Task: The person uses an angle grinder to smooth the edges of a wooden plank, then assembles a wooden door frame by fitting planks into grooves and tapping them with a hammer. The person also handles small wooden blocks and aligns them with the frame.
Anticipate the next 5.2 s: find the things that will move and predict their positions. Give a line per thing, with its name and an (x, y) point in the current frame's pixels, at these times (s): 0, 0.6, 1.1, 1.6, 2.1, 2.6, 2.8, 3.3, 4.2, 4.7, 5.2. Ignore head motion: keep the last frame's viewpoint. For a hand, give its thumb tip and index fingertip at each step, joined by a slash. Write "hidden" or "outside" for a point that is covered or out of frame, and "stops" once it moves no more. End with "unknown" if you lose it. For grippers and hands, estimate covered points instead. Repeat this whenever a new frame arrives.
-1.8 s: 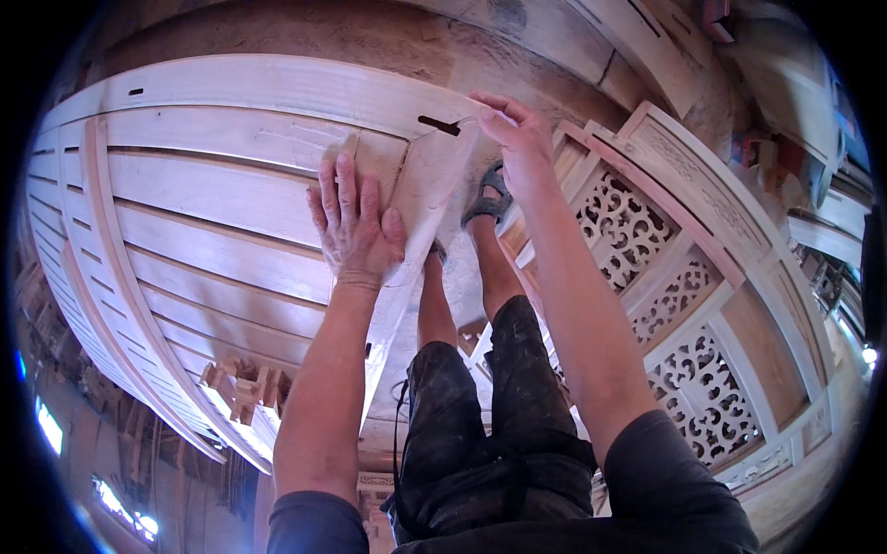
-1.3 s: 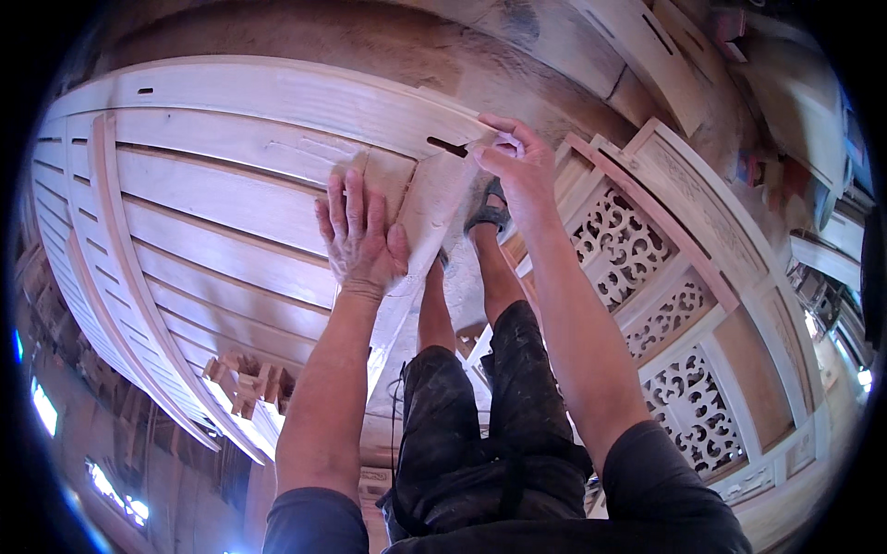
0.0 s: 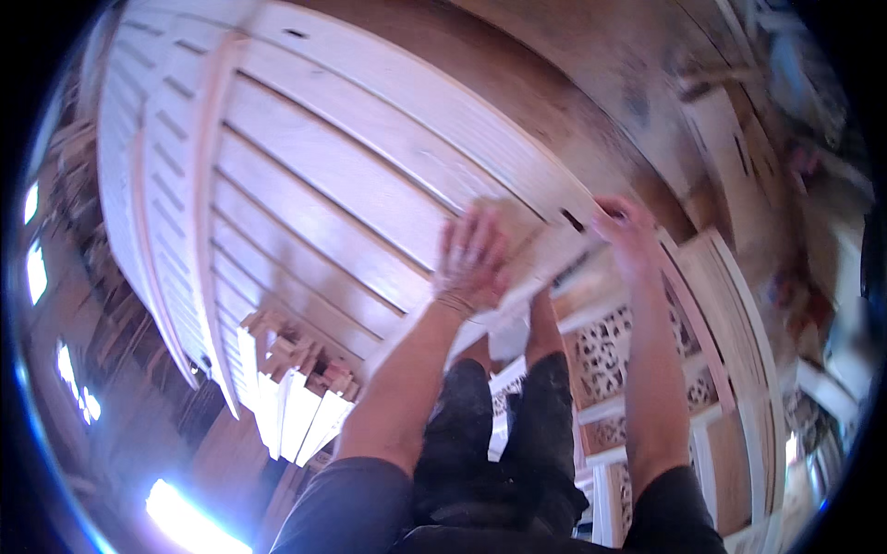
left hand: (501, 273)/(502, 232) (486, 313)/(482, 281) (401, 437)/(397, 426) (467, 466)/(470, 456) (498, 466)/(501, 458) (536, 464)/(542, 463) (509, 477)/(512, 478) (497, 473)/(499, 472) (394, 510)/(395, 506) (388, 503)/(391, 499) (360, 509)/(362, 507)
right hand: (591, 215)/(591, 204) (625, 341)/(631, 337) (659, 304)/(656, 304) (578, 314)/(583, 315) (333, 386)/(332, 368) (320, 381)/(321, 371) (292, 410)/(293, 399) (317, 397)/(320, 388) (333, 441)/(333, 437) (299, 479)/(298, 473) (319, 464)/(321, 460)

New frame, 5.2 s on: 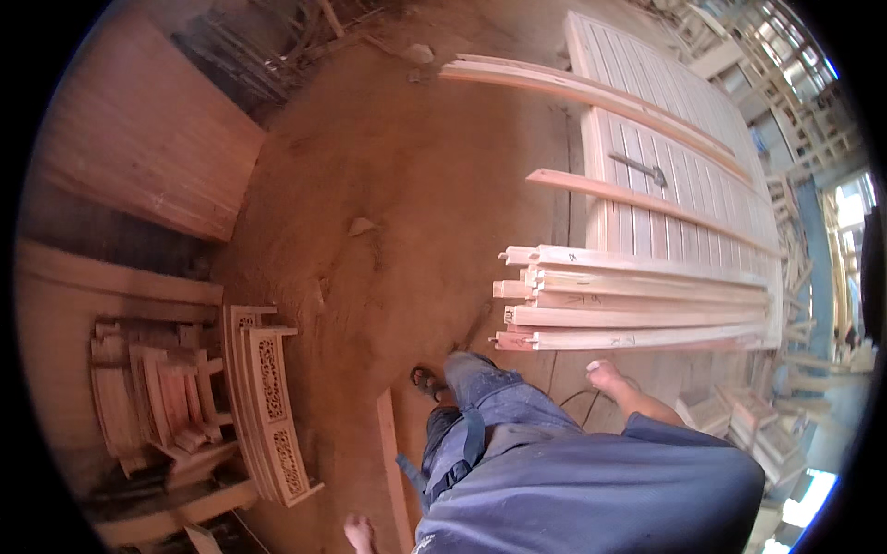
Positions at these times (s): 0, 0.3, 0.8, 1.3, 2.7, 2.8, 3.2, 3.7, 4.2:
long pinkish wooden rail with notched end: (658, 205) (658, 205) (658, 205) (658, 205) (658, 205) (658, 205) (603, 198) (601, 180) (586, 173)
left hand: (366, 508)/(366, 507) (273, 338)/(271, 330) (296, 296)/(299, 303) (348, 126)/(344, 131) (535, 167)/(531, 172) (542, 168)/(542, 171) (555, 171)/(557, 170) (540, 171)/(545, 171) (503, 172)/(504, 170)
right hand: (601, 374)/(600, 371) (543, 377)/(542, 375) (515, 277)/(518, 275) (514, 280)/(515, 283) (450, 206)/(460, 214) (448, 212)/(459, 219) (443, 216)/(458, 224) (440, 214)/(451, 225) (546, 184)/(541, 188)

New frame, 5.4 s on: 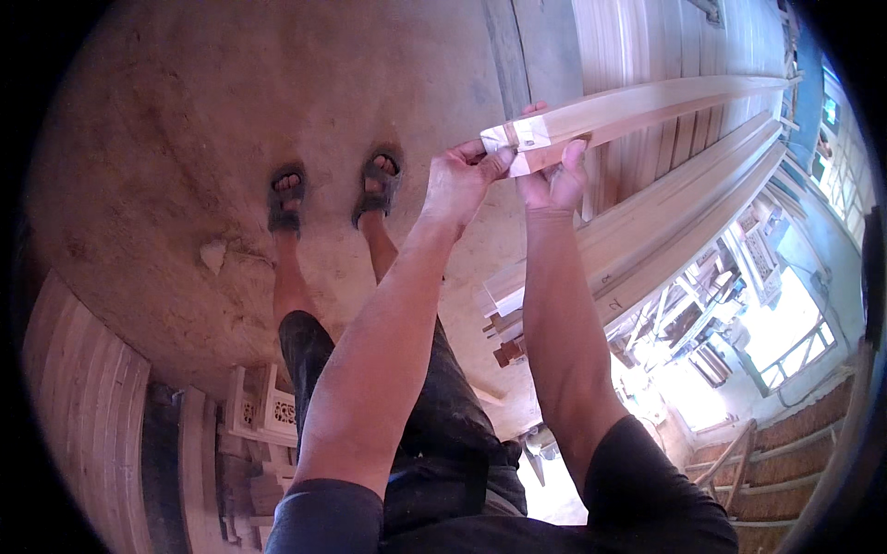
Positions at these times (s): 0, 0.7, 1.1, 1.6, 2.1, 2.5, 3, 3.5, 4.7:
long pinkish wooden rail with notched end: (644, 102) (657, 99) (664, 98) (672, 102) (677, 91) (675, 88) (658, 108) stops
hatchet-style hammer with wooden handle: outside outside outside outside outside outside (697, 24) (396, 110) (432, 233)
left hand: (508, 151)/(505, 151) (491, 156)/(486, 146) (487, 160)/(490, 159) (469, 165)/(468, 149) (474, 66)/(450, 40) outside outside (577, 78)/(571, 129) (566, 95)/(540, 141)
right hand: (585, 146)/(563, 108) (606, 86)/(643, 130) (601, 88)/(641, 133) (581, 96)/(630, 135) (552, 90)/(608, 130) (554, 90)/(598, 129) (632, 70)/(631, 121) (416, 118)/(396, 125) (428, 198)/(415, 228)

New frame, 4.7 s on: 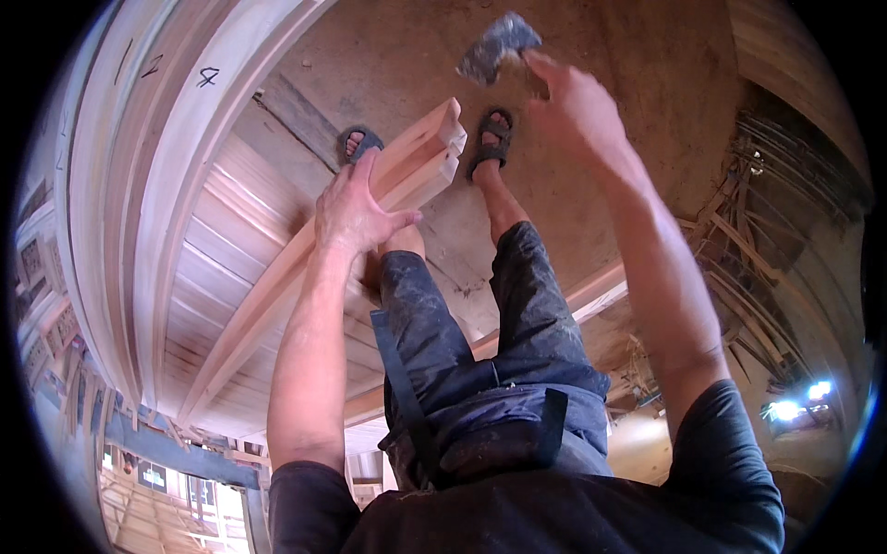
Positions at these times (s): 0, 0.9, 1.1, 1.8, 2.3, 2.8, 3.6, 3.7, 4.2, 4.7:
long pinkish wooden rail with notched end: (284, 277) (274, 289) (267, 300) (393, 146) (312, 191) (248, 270) stops
hatchet-style hammer with wooden handle: (524, 62) (507, 163) (518, 162) (540, 214) (458, 270) (429, 190) (438, 177) (436, 174) (417, 159) (424, 185)
left hand: (411, 213)/(369, 148) (408, 211)/(366, 149) (412, 209)/(368, 148) (393, 194)/(385, 143) (310, 228)/(294, 197) (330, 205)/(323, 171) stops
right hand: (542, 107)/(527, 56) (497, 176)/(492, 146) (510, 157)/(502, 140) (529, 193)/(533, 187) (452, 246)/(457, 245) (429, 170)/(421, 164) (427, 176)/(434, 148) (427, 185)/(439, 155) (414, 171)/(432, 140) (419, 191)/(434, 161)

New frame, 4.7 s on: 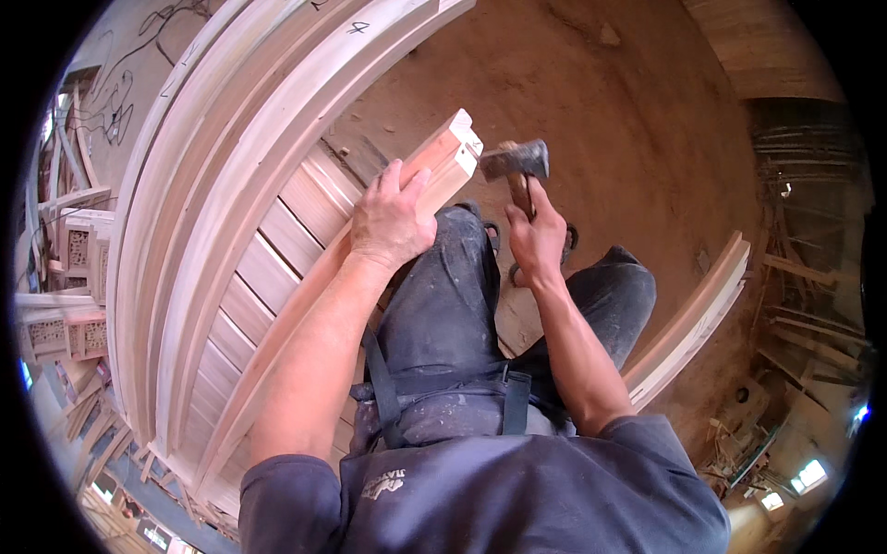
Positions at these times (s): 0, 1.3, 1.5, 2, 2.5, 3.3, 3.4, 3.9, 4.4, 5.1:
long pinkish wooden rail with notched end: (319, 277) (314, 275) (309, 273) (312, 274) (306, 269) (310, 267) (309, 271) (311, 268) (312, 262) (305, 259)
hatchet-style hammer with wooden handle: (518, 180) (517, 180) (516, 180) (508, 148) (479, 124) (517, 169) (518, 168) (504, 137) (515, 158) (490, 123)
left hand: (421, 208)/(419, 167) (415, 205)/(414, 166) (413, 200)/(414, 161) (413, 200)/(411, 161) (409, 195)/(407, 152) (413, 195)/(414, 153) (413, 195)/(412, 153) (414, 196)/(409, 153) (413, 193)/(407, 151) (409, 190)/(404, 146)
right hand: (512, 197)/(523, 166) (513, 200)/(522, 167) (515, 211)/(527, 176) (507, 176)/(519, 144) (481, 155)/(492, 122) (514, 191)/(525, 161) (513, 189)/(526, 159) (505, 167)/(517, 134) (511, 185)/(522, 154) (493, 157)/(500, 126)

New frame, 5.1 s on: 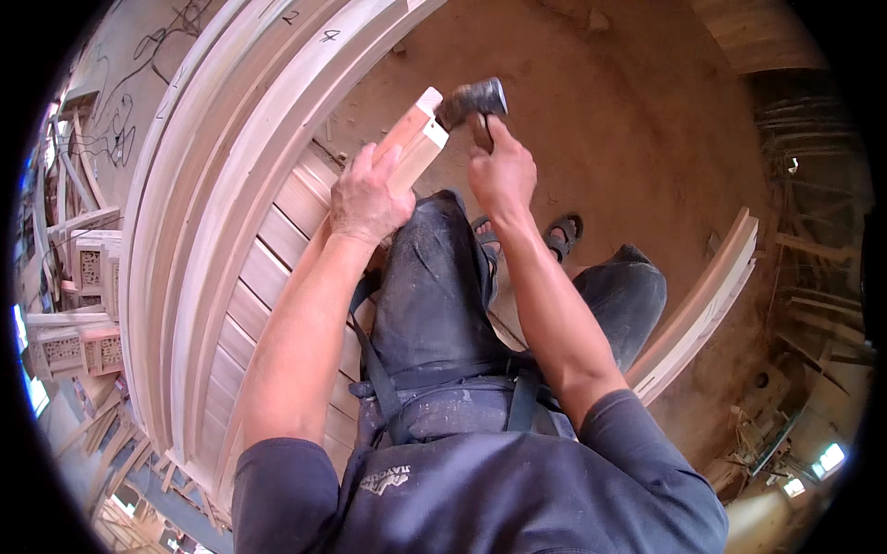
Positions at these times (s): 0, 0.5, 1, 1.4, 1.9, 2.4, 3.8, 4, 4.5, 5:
hatchet-style hammer with wooden handle: (478, 120) (491, 143) (481, 118) (467, 105) (493, 132) (495, 132) (455, 83) (466, 85) (470, 98) (499, 155)
right hand: (483, 154)/(489, 122) (491, 170)/(498, 136) (486, 147)/(488, 119) (470, 134)/(479, 103) (493, 157)/(500, 122) (489, 152)/(498, 126) (457, 107)/(470, 80) (460, 105)/(473, 77) (478, 134)/(482, 101) (496, 184)/(508, 150)

